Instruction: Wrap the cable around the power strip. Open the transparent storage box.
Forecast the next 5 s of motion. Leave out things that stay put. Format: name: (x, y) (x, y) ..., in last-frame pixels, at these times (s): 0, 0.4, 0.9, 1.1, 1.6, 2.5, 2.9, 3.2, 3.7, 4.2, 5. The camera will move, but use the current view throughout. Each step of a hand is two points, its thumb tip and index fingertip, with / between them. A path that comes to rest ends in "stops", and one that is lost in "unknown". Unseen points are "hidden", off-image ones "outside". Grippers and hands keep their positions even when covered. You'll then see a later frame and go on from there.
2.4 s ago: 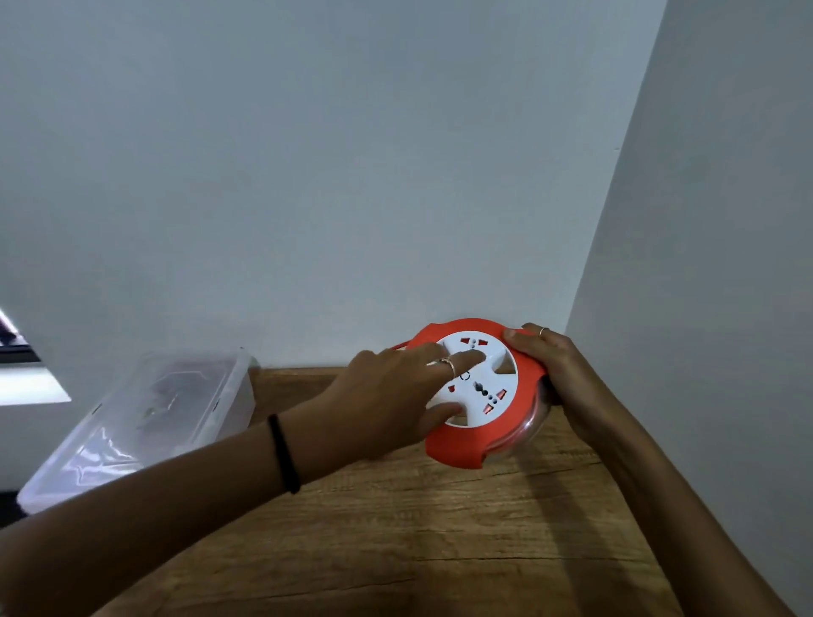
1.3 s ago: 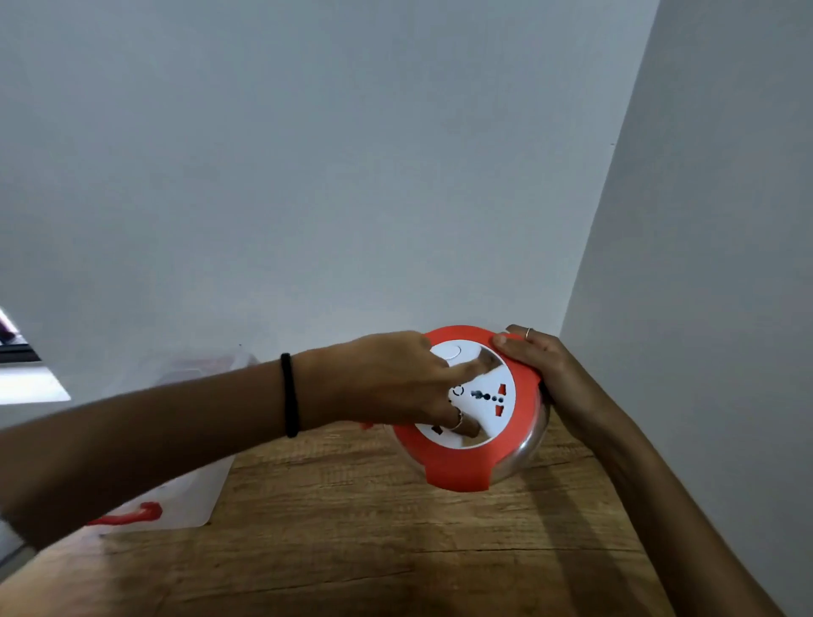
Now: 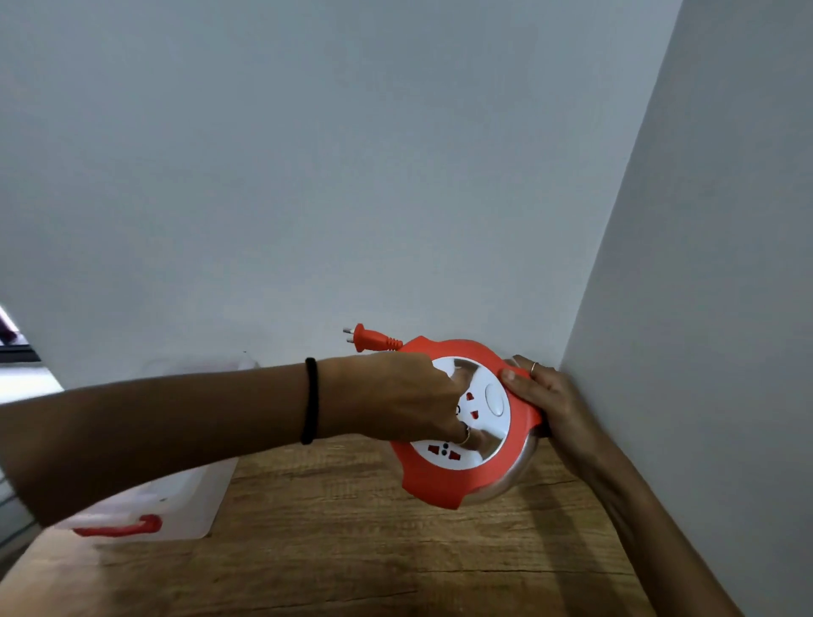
red and white power strip reel: (462, 417) (448, 422) (421, 447) (416, 460) (388, 474) (371, 512) (371, 527) (370, 529) (364, 526) stops
transparent plastic lid: (140, 483) (140, 483) (140, 483) (140, 483) (140, 483) (140, 483) (140, 483) (140, 483) (140, 483) (84, 438) (91, 442)
transparent storage box with red latches: (155, 499) (155, 499) (155, 499) (155, 499) (155, 499) (155, 499) (155, 499) (155, 499) (155, 499) (155, 499) (136, 468)
right hand: (500, 370)/(487, 386) (490, 376)/(481, 399) (459, 395)/(455, 419) (463, 412)/(454, 429) (433, 427)/(431, 453) (421, 475)/(428, 490) (420, 489)/(427, 504) (420, 490)/(433, 509) (296, 411)/(317, 404) (121, 518)/(147, 476) (118, 534)/(133, 490)

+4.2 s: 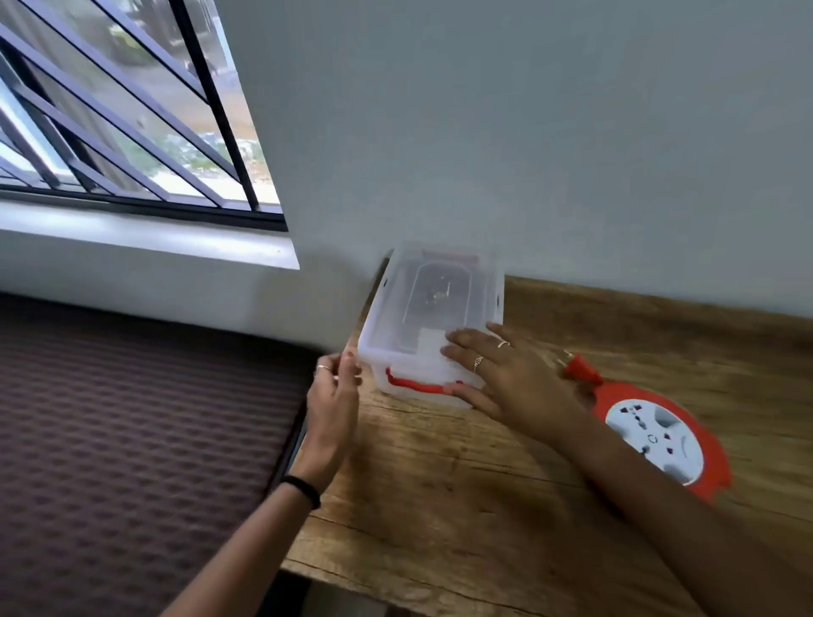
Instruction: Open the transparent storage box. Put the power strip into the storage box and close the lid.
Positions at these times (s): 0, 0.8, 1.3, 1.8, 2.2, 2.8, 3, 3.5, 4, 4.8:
red and white power strip reel: (653, 441) (653, 441) (653, 441) (653, 441) (653, 441) (653, 441) (653, 441) (659, 449) (642, 447) (467, 297)
transparent plastic lid: (436, 309) (433, 315) (428, 318) (425, 279) (504, 215) (719, 338) (708, 353) (713, 363) stops
left hand: (347, 353)/(358, 359) (405, 392)/(404, 382) (389, 390)/(391, 399) (386, 391)/(390, 399) (383, 383)/(393, 391) (499, 417)/(481, 421) (601, 445)/(582, 439) (613, 427)/(588, 421) (635, 428)/(587, 415) (425, 283)/(418, 280)
right hand: (449, 384)/(449, 352) (444, 396)/(444, 361) (430, 396)/(432, 367) (437, 318)/(443, 290) (552, 207)/(552, 207) (799, 359)/outside (810, 393)/(797, 384) (780, 411)/(782, 408) (681, 450)/(672, 433) (513, 294)/(511, 291)

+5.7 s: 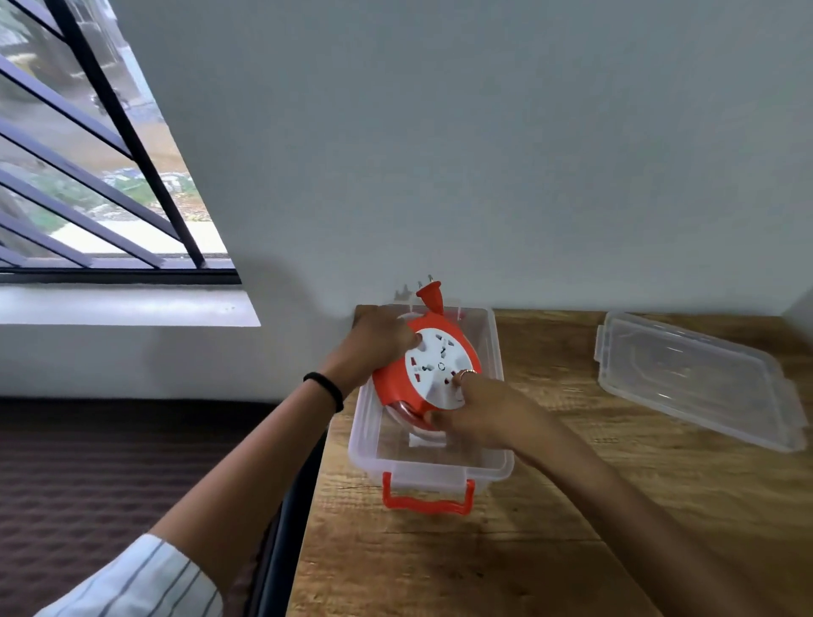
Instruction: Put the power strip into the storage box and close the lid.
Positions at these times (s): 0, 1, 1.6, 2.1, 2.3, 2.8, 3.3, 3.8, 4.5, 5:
red and white power strip reel: (429, 369) (425, 407) (437, 409) stops
transparent plastic lid: (696, 379) (696, 379) (696, 379) (693, 375) (691, 376) (702, 322) (506, 345) (437, 381) (434, 388) (438, 391)
left hand: (421, 340)/(418, 326) (422, 368)/(407, 365) (565, 335)/(551, 314) (638, 403)/(638, 371) (631, 399)/(625, 385) (657, 347)/(647, 332) (443, 370)/(449, 382) (376, 414)/(369, 400) (387, 357)/(366, 333) (384, 338)/(386, 311)
right hand: (420, 406)/(437, 373) (425, 427)/(424, 388) (597, 368)/(594, 346) (728, 438)/(731, 423) (755, 443)/(750, 434) (803, 303)/outside (585, 353)/(573, 308) (501, 402)/(491, 356) (456, 357)/(470, 320) (425, 353)/(434, 314)

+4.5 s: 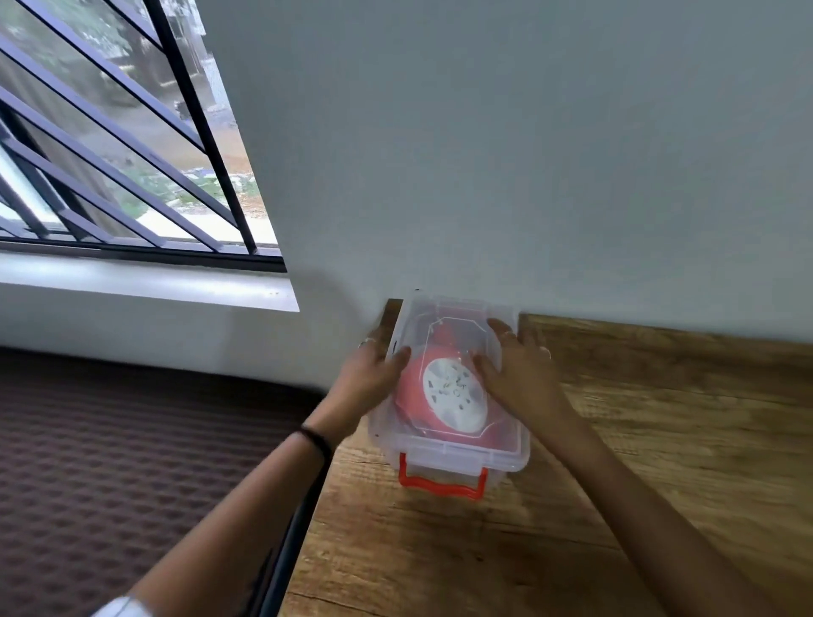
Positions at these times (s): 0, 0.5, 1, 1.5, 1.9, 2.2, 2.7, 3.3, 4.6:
left hand: (408, 342)/(392, 319) (408, 326)/(413, 302) (448, 359)/(461, 325) (462, 378)/(472, 345) (461, 378)/(471, 345) (462, 378)/(470, 345) (462, 377)/(469, 346) (450, 313)/(421, 282) (450, 314)/(421, 283)
right hand: (475, 349)/(492, 316) (445, 343)/(458, 309) (454, 437)/(454, 389) (454, 475)/(460, 430) (438, 485)/(450, 439) (436, 470)/(449, 442) (441, 438)/(444, 431) (460, 277)/(477, 302) (448, 296)/(439, 287)

